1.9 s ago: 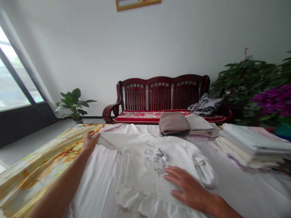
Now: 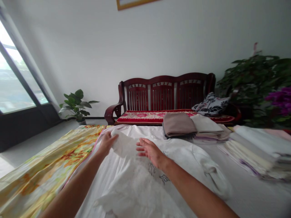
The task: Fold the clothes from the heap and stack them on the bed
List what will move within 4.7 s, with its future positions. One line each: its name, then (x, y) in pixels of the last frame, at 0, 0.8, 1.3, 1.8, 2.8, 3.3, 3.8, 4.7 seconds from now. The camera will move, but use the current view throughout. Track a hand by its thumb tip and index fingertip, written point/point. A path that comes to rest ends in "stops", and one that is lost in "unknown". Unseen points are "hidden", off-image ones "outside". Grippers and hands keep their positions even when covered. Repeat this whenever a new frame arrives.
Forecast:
white ruffled sweatshirt with cartoon print: (157, 180) (166, 179) (174, 181) (180, 170) (175, 176) (172, 179) (163, 174) (163, 180)
left hand: (123, 135)/(121, 134) (135, 192)/(141, 174) (155, 154)/(158, 157) (152, 143)/(152, 143) unknown
right hand: (140, 139)/(138, 140) (164, 124)/(164, 123) (178, 131)/(172, 126) (159, 184)/(145, 179) (184, 157)/(180, 155) (180, 145)/(181, 147) (187, 154)/(185, 153) unknown

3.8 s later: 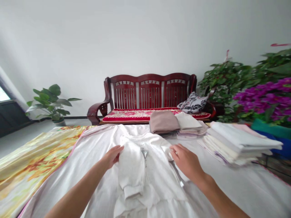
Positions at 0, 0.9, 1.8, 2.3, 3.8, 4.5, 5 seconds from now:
white ruffled sweatshirt with cartoon print: (148, 173) (147, 179) (149, 180) (146, 174) (138, 186) (133, 183) (136, 177)
left hand: (126, 145)/(124, 145) (141, 155)/(143, 152) (163, 161)/(165, 156) (161, 171)/(165, 165) (119, 149)/(118, 145) (122, 143)/(128, 139) (112, 147)/(116, 140)

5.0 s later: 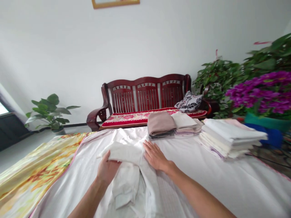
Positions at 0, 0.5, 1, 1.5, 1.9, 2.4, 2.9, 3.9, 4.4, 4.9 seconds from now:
white ruffled sweatshirt with cartoon print: (136, 179) (137, 172) (137, 172) (137, 170) (138, 176) (135, 171) (135, 176) (133, 176) (132, 164) (133, 165)
left hand: (112, 151)/(115, 145) (151, 196)/(165, 172) (142, 205)/(155, 196) (139, 183)/(144, 178) (125, 145)/(121, 147) (121, 142)/(118, 138) (131, 182)/(136, 176) (137, 196)/(140, 201) (144, 169)/(148, 171) (148, 181)/(147, 180)

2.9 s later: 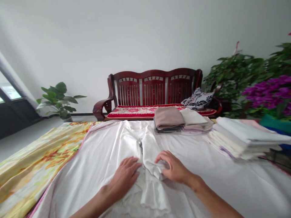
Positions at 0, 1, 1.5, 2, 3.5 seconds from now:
white ruffled sweatshirt with cartoon print: (142, 167) (141, 167) (139, 155) (139, 156) (139, 159)
left hand: (137, 171)/(143, 166) (145, 185)/(147, 190) (152, 161)/(155, 163) (154, 173)/(153, 171) (152, 171)/(155, 172)
right hand: (165, 169)/(156, 163) (164, 166)/(154, 161) (146, 131)/(144, 129) (150, 139)/(149, 132) (156, 155)/(153, 145)

